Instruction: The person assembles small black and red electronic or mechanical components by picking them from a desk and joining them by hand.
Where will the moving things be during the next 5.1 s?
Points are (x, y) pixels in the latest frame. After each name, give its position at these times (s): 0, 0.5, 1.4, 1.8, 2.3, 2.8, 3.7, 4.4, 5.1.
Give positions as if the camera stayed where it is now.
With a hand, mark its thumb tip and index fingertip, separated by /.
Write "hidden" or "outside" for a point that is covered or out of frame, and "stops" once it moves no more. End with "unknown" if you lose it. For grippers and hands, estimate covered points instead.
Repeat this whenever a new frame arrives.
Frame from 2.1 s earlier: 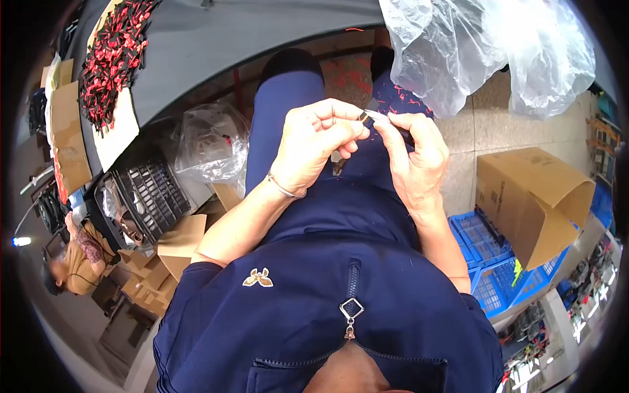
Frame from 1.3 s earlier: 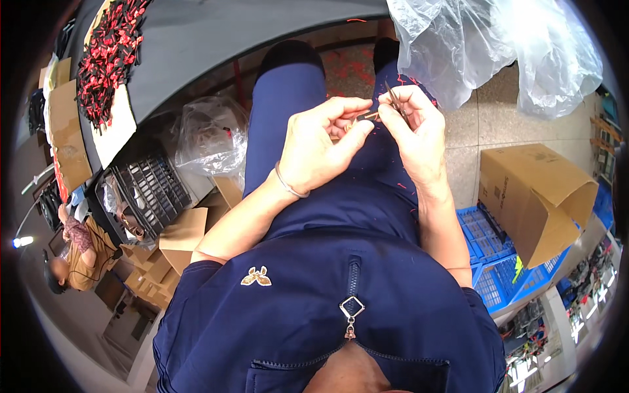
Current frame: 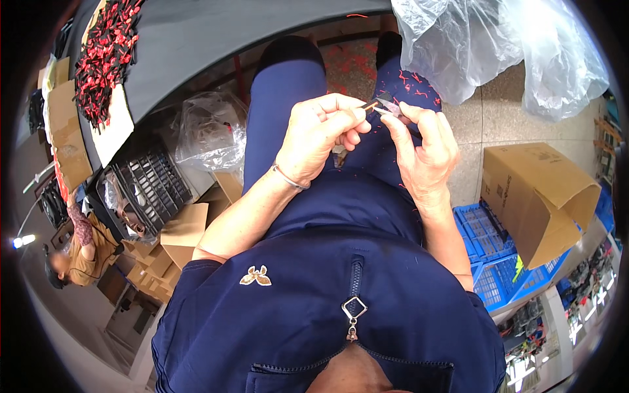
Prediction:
small metal thread snips: (395, 112) (396, 108) (428, 119) (395, 113) (395, 114) (394, 115) (385, 116) (393, 124) (415, 97)
black and red zipper pull tab: (370, 106) (367, 112) (369, 101) (370, 100) (377, 96) (380, 97) (374, 122) (373, 119) (257, 95)
left hand: (356, 112)/(364, 110) (367, 119)/(373, 107) (350, 110)/(363, 112) (354, 108)/(364, 110) (360, 105)/(371, 109) (361, 108)/(373, 106) (368, 122)/(377, 119) (355, 123)/(367, 126) (249, 106)/(255, 98)
right hand: (386, 118)/(404, 109) (380, 111)/(382, 116) (405, 113)/(411, 113) (386, 118)/(399, 109) (387, 117)/(400, 110) (386, 118)/(399, 111) (390, 114)/(390, 105) (386, 129)/(399, 121) (403, 98)/(410, 92)

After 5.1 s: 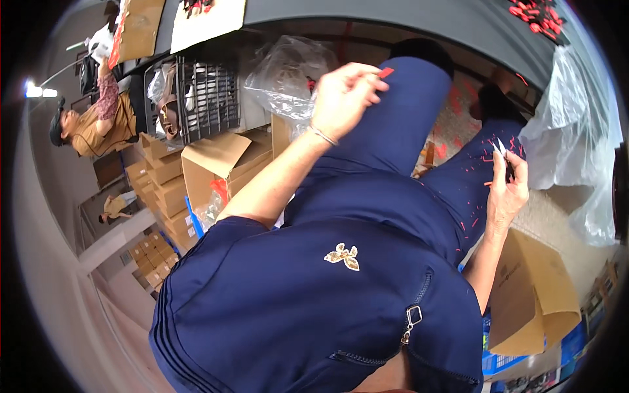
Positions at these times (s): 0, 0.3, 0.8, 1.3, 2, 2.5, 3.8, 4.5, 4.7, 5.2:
small metal thread snips: (505, 158) (496, 149) (495, 144) (490, 145) (488, 144) (511, 165) (506, 171) (503, 168) (509, 171) (495, 176)
black and red zipper pull tab: (384, 73) (291, 73) hidden hidden hidden hidden hidden hidden hidden hidden
black and red zipper pull tab: hidden hidden hidden hidden outside (499, 107) (491, 151) (490, 153) (486, 154) (478, 157)
left hand: (372, 78)/(379, 74) (286, 78)/(285, 73) (354, 64)/(361, 52) (507, 16)/(506, 2) (491, 0)/outside (485, 102)/(491, 101) (484, 152)/(485, 148) (484, 158)/(486, 152) (478, 160)/(479, 154) (472, 157)/(481, 152)
right hand: (497, 154)/(503, 152) (490, 145)/(497, 144) (486, 142)/(503, 137) (489, 146)/(500, 141) (489, 146)/(497, 141) (500, 146)/(507, 144) (497, 171)/(514, 174) (496, 169)/(511, 171) (518, 179)/(505, 169) (484, 162)/(492, 164)

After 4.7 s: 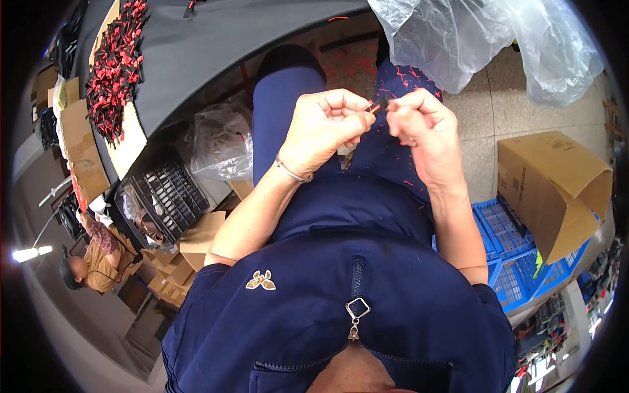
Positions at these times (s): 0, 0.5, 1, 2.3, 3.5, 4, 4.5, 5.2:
small metal thread snips: (399, 108) (399, 121) (395, 116) (398, 106) (401, 103) (411, 88) (408, 84) (403, 92)
black and red zipper pull tab: (375, 108) (370, 117) (369, 114) (370, 100) (368, 102) (211, 120) hidden hidden
left hand: (369, 119)/(370, 113) (366, 120)/(371, 110) (363, 117)/(362, 116) (358, 105)/(366, 106) (356, 106)/(362, 106) (212, 128)/(213, 125) (246, 152)/(248, 155) outside
right hand: (410, 109)/(398, 108) (376, 117)/(388, 112) (378, 112)/(379, 115) (390, 111)/(409, 100) (396, 105)/(406, 99) (401, 88)/(411, 82) (396, 87)/(408, 78) (391, 94)/(407, 84)

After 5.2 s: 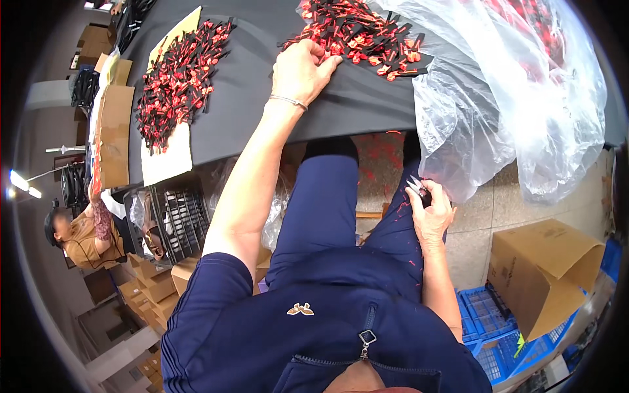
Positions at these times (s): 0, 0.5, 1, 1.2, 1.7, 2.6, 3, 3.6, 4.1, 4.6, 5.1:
small metal thread snips: (421, 191) (424, 191) (418, 198) (415, 209) (407, 210) (410, 213) (414, 213) (443, 211) (419, 210) (427, 214) (415, 207)
black and red zipper pull tab: hidden (325, 80) (386, 195) (387, 205) (384, 210) (394, 207) (396, 207) (399, 207) (398, 207) (391, 199) (395, 201)
left hand: (334, 56)/(320, 53) (309, 75)/(311, 82) (374, 184)/(379, 187) (380, 208)/(387, 197) (381, 217)/(381, 210) (387, 209)/(392, 206) unknown
right hand: (411, 191)/(426, 184) (416, 190)/(428, 185) (396, 200)/(392, 199) (396, 206)/(397, 206) (389, 211)/(394, 212) (407, 216)/(419, 214) (408, 217)/(422, 213) (450, 215)/(435, 209) (403, 206)/(402, 211) (408, 212)/(407, 214) (407, 211)/(422, 205)

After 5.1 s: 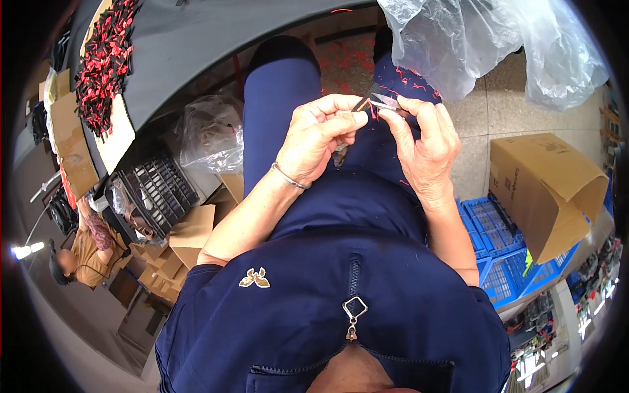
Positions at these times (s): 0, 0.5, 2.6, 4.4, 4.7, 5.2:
small metal thread snips: (394, 106) (389, 108) (400, 89) (409, 93) (424, 116) (392, 107)
black and red zipper pull tab: hidden hidden hidden outside (343, 11) (362, 102)
right hand: (384, 113)/(402, 102) (381, 113)/(398, 106) (395, 89)/(406, 80) (405, 93)/(412, 85) (390, 96)/(409, 88) (362, 109)/(363, 105)

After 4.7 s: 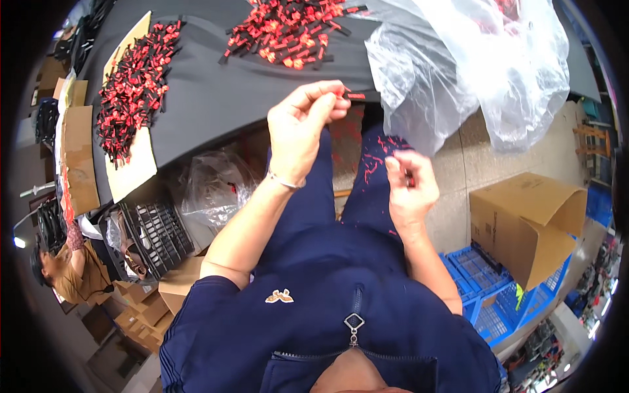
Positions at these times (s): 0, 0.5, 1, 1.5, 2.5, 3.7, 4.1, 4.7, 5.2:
small metal thread snips: (408, 174) (385, 168) (379, 174) (390, 163) (381, 175) (391, 160) (392, 161) (383, 157) (380, 158)
black and red zipper pull tab: (354, 96) (364, 165) (355, 170) (364, 170) (361, 159) (312, 157) (211, 174) hidden hidden
left hand: (329, 95)/(335, 84) (353, 169)/(356, 159) (348, 170)/(352, 168) (353, 175)/(356, 170) (351, 173)/(358, 167) (305, 169)/(305, 158) (214, 183)/(211, 178) (232, 154)/(234, 141) (287, 52)/(285, 44)
right hand: (382, 161)/(397, 153) (364, 170)/(364, 167) (371, 180)/(384, 172) (379, 172)/(387, 163) (374, 180)/(386, 169) (387, 165)/(392, 159) (384, 162)/(388, 155) (371, 160)/(382, 151) (366, 160)/(383, 149)

